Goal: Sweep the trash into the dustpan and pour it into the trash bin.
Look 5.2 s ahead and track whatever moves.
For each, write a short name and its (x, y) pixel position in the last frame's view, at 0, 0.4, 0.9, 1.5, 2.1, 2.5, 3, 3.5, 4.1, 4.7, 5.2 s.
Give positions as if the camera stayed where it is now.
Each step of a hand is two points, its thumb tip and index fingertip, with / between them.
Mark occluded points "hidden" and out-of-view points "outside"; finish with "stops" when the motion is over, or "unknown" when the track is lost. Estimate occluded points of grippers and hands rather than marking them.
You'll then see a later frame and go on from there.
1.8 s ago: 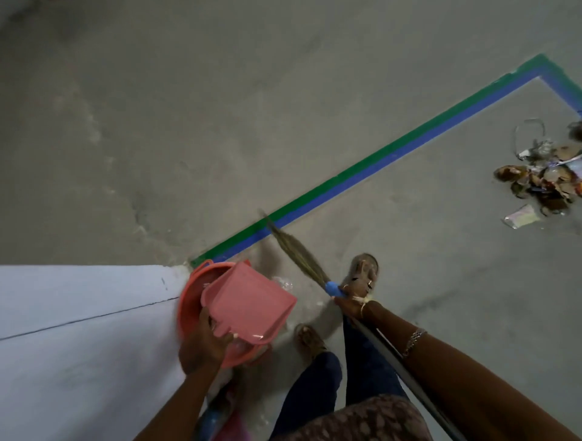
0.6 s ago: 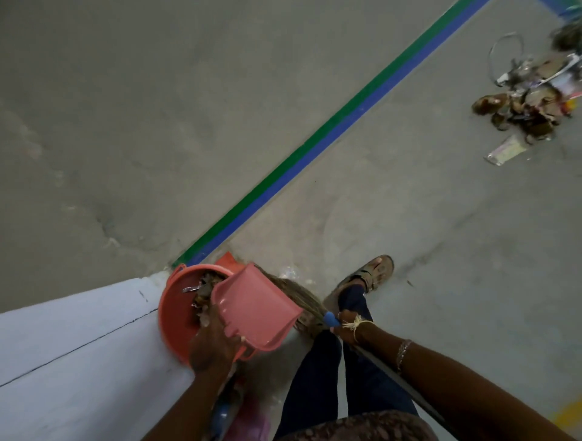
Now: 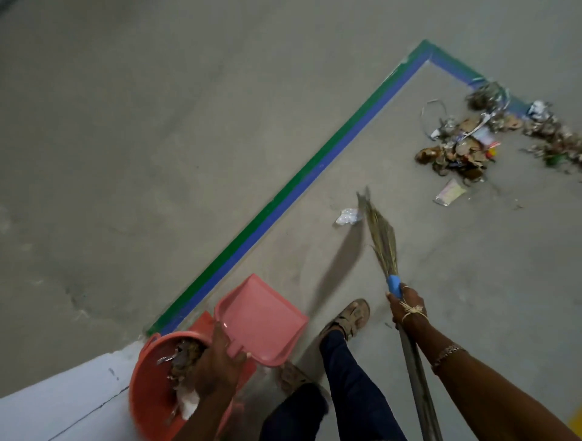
pink plastic dustpan: (260, 320) (284, 271) (317, 227) (363, 200) (452, 184) (489, 166) (475, 149) (489, 125) (533, 129) outside outside
grass broom with blue collar and metal handle: (394, 285) (359, 265) (435, 232) (482, 230) (553, 222) outside (516, 181) (551, 175) outside outside outside
pile of cardboard scraps and wrappers: (468, 145) (468, 145) (468, 145) (468, 145) (468, 145) outside (577, 93) outside outside outside outside
left hand: (246, 352)/(225, 324) (271, 298)/(243, 272) (305, 241)/(281, 208) (346, 209)/(334, 177) (453, 200)/(415, 182) (485, 180)/(452, 149) (469, 160)/(440, 133) (480, 133)/(458, 105) (523, 137)/(501, 104) outside/(567, 141) outside
right hand: (388, 295)/(401, 287) (359, 282)/(363, 265) (431, 242)/(438, 248) (480, 246)/(480, 250) (551, 233)/(547, 239) outside (524, 188)/(517, 193) (558, 183)/(553, 185) outside outside outside

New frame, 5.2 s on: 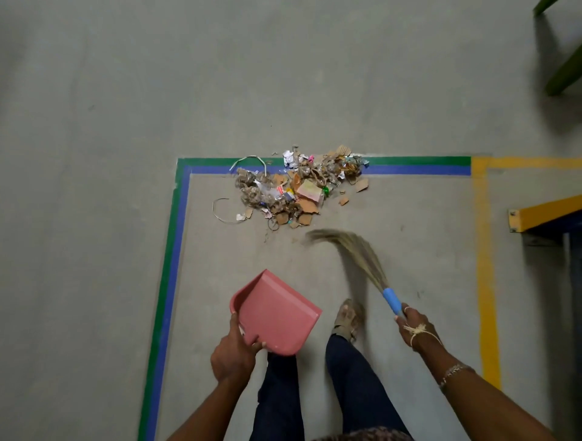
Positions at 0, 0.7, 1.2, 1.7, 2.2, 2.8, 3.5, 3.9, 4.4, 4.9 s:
pink plastic dustpan: (274, 313) (246, 322) (223, 314) (165, 297) (152, 266) (197, 236) (253, 241) (250, 242) (256, 233) (266, 225)
grass broom with blue collar and metal handle: (392, 300) (328, 305) (333, 282) (228, 268) (258, 229) (328, 229) (378, 214) (394, 202) (378, 180) (356, 215)
pile of cardboard scraps and wrappers: (296, 188) (296, 188) (281, 182) (260, 177) (247, 167) (260, 163) (294, 163) (281, 157) (286, 178) (275, 199)
left hand: (266, 339)/(234, 313) (241, 351)/(203, 328) (218, 341)/(182, 323) (156, 321)/(125, 307) (140, 285)/(119, 269) (183, 255)/(164, 230) (247, 262)/(216, 247) (245, 256)/(216, 245) (253, 249)/(233, 238) (263, 236)/(244, 229)
right hand: (397, 317)/(402, 307) (339, 318)/(343, 315) (345, 295)/(343, 289) (236, 275)/(236, 279) (261, 240)/(266, 240) (333, 250)/(337, 239) (385, 228)/(384, 223) (414, 224)/(411, 203) (388, 194)/(385, 175) (368, 225)/(359, 212)

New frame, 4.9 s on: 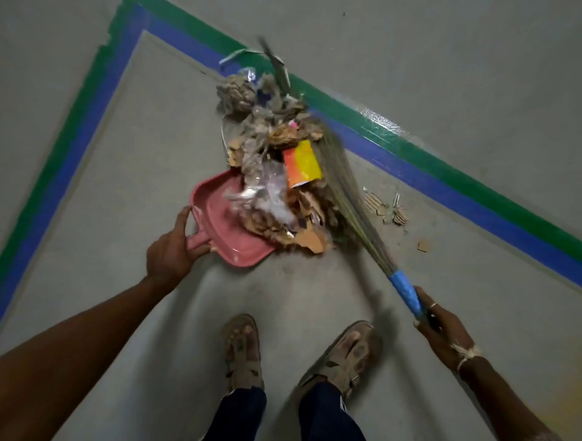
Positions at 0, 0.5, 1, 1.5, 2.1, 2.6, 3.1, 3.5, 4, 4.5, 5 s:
pink plastic dustpan: (235, 220) (232, 231) (224, 249) (117, 345) hidden hidden hidden hidden hidden hidden outside
grass broom with blue collar and metal handle: (406, 291) (405, 290) (385, 337) outside hidden hidden hidden hidden hidden hidden outside
pile of cardboard scraps and wrappers: (277, 173) (261, 179) (235, 207) (178, 255) outside outside outside outside outside outside outside
left hand: (216, 244)/(186, 209) (220, 244)/(192, 220) (216, 263)/(191, 236) (97, 382)/(67, 324) unknown
right hand: (420, 326)/(417, 292) (420, 326)/(417, 289) (409, 375)/(392, 334) outside unknown

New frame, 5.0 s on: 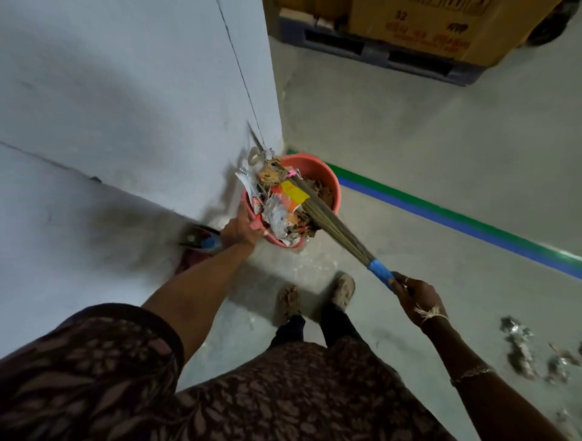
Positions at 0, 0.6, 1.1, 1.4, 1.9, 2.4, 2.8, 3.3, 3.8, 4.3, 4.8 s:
pink plastic dustpan: (271, 216) (277, 202) (279, 197) (278, 203) (266, 207) (265, 209) (321, 235) (487, 326) outside (576, 351) outside
grass broom with blue collar and metal handle: (381, 272) (392, 247) (388, 273) (400, 276) (393, 301) (379, 329) (424, 366) outside outside outside outside
pile of cardboard scraps and wrappers: (280, 200) (299, 194) (301, 192) (301, 192) (301, 192) (301, 192) (301, 192) (301, 192) hidden hidden hidden
small heap of cardboard bits, plastic and string: (546, 364) (546, 364) (546, 364) (546, 364) (546, 364) (546, 364) (546, 364) (546, 364) (546, 364) (546, 364) outside
left hand: (266, 231)/(245, 205) (263, 208)/(258, 204) (268, 204)/(260, 201) (270, 213)/(248, 198) (249, 216)/(234, 197) (253, 216)/(237, 197) (297, 255)/(280, 217) (461, 336)/(459, 281) (568, 365)/(574, 315) (565, 349)/(566, 309) (577, 396)/(580, 355)
right hand: (392, 281)/(391, 274) (403, 261)/(405, 250) (401, 291)/(401, 271) (410, 296)/(413, 277) (402, 320)/(408, 300) (384, 353)/(392, 329) (419, 397)/(429, 375) outside outside outside outside

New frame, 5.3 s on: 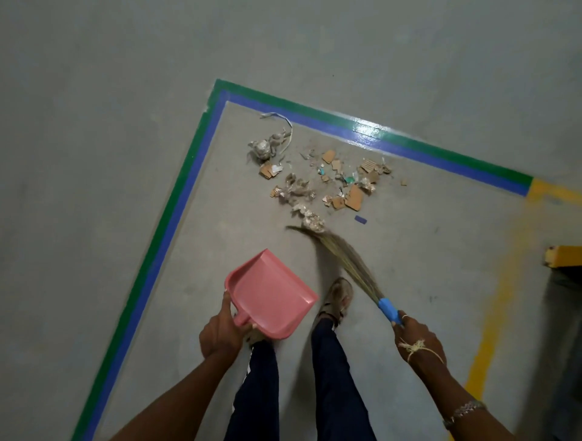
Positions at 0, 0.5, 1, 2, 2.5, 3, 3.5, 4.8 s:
pink plastic dustpan: (270, 295) (297, 273) (292, 266) (305, 260) (301, 245) (279, 233) (227, 203) (203, 179)
grass broom with blue collar and metal handle: (389, 310) (470, 350) (390, 307) (418, 260) (473, 291) (407, 270) (358, 199) (309, 173)
small heap of cardboard bits, plastic and string: (318, 182) (331, 173) (333, 179) (342, 163) (305, 172) (305, 172) (305, 172) (288, 154)
left hand: (256, 318)/(222, 291) (283, 296)/(250, 261) (279, 288)/(245, 250) (297, 281)/(257, 250) (292, 268)/(256, 240) (268, 253)/(235, 225) (214, 220)/(186, 195) (186, 195)/(166, 169)
right hand: (395, 322)/(400, 312) (480, 366)/(484, 357) (394, 317)/(396, 315) (423, 273)/(425, 270) (472, 303)/(480, 305) (407, 282)/(412, 282) (359, 213)/(369, 206) (311, 185)/(320, 178)

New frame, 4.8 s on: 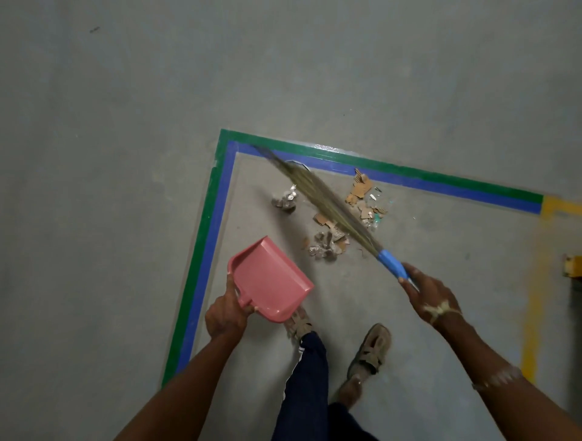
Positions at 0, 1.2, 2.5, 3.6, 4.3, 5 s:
pink plastic dustpan: (270, 279) (334, 290) (319, 337) (322, 335) (311, 292) (299, 271)
grass broom with blue collar and metal handle: (392, 264) (473, 270) (368, 249) (452, 334) (440, 255) (401, 274)
small heap of cardboard bits, plastic and string: (329, 216) (379, 219) (349, 236) (352, 231) (352, 231) (336, 239)
left hand: (258, 303)/(226, 274) (331, 313)/(291, 286) (308, 362)/(276, 331) (312, 363)/(280, 324) (307, 310)/(281, 290) (290, 289)/(266, 269)
right hand: (403, 280)/(403, 266) (477, 283)/(478, 279) (383, 261)/(378, 251) (457, 348)/(457, 343) (443, 269)/(448, 266) (410, 287)/(403, 270)

